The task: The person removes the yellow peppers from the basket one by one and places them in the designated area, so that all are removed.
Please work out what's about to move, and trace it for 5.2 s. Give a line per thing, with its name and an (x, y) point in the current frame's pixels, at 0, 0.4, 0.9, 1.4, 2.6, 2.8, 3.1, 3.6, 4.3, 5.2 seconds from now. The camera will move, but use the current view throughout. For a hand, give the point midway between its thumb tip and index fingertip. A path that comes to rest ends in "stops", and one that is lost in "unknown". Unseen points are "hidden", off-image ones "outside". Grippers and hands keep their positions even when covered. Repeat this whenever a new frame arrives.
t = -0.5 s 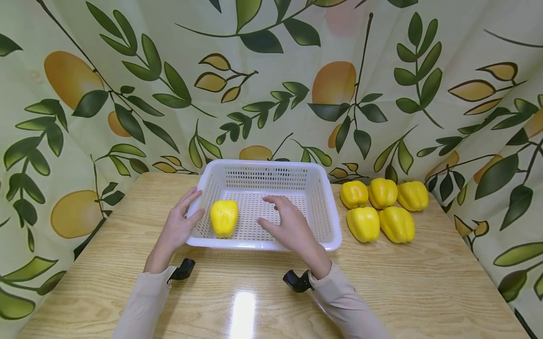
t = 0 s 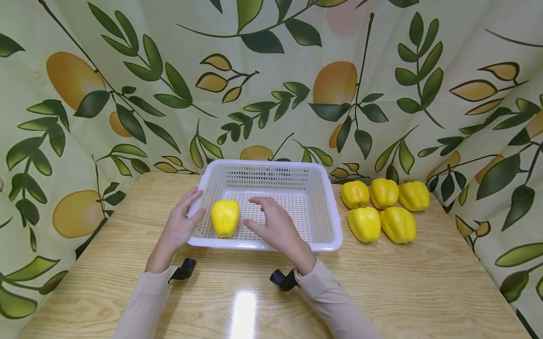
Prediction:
right hand: (248, 212) (240, 213) (231, 214) (224, 215) (225, 219) (225, 219) (222, 218) (223, 224) stops

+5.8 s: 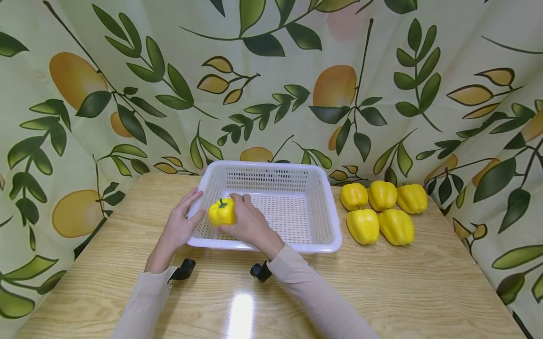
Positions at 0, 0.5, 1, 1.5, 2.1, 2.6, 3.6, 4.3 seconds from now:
yellow bell pepper: (221, 212) (222, 208) (231, 206) (245, 205) (259, 204) (274, 205) (302, 203) (328, 199)
right hand: (225, 213) (226, 209) (233, 206) (246, 205) (261, 205) (275, 205) (306, 202) (332, 198)

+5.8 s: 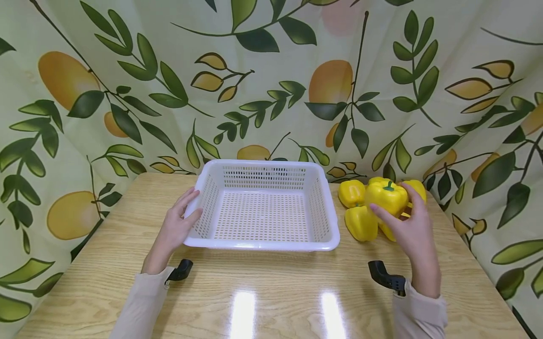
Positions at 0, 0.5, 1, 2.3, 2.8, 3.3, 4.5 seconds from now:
yellow bell pepper: (386, 199) (402, 201) (407, 204) (432, 214) (430, 217) (429, 219) (427, 222)
right hand: (396, 194) (413, 196) (418, 199) (443, 206) (440, 211) (439, 213) (440, 218)

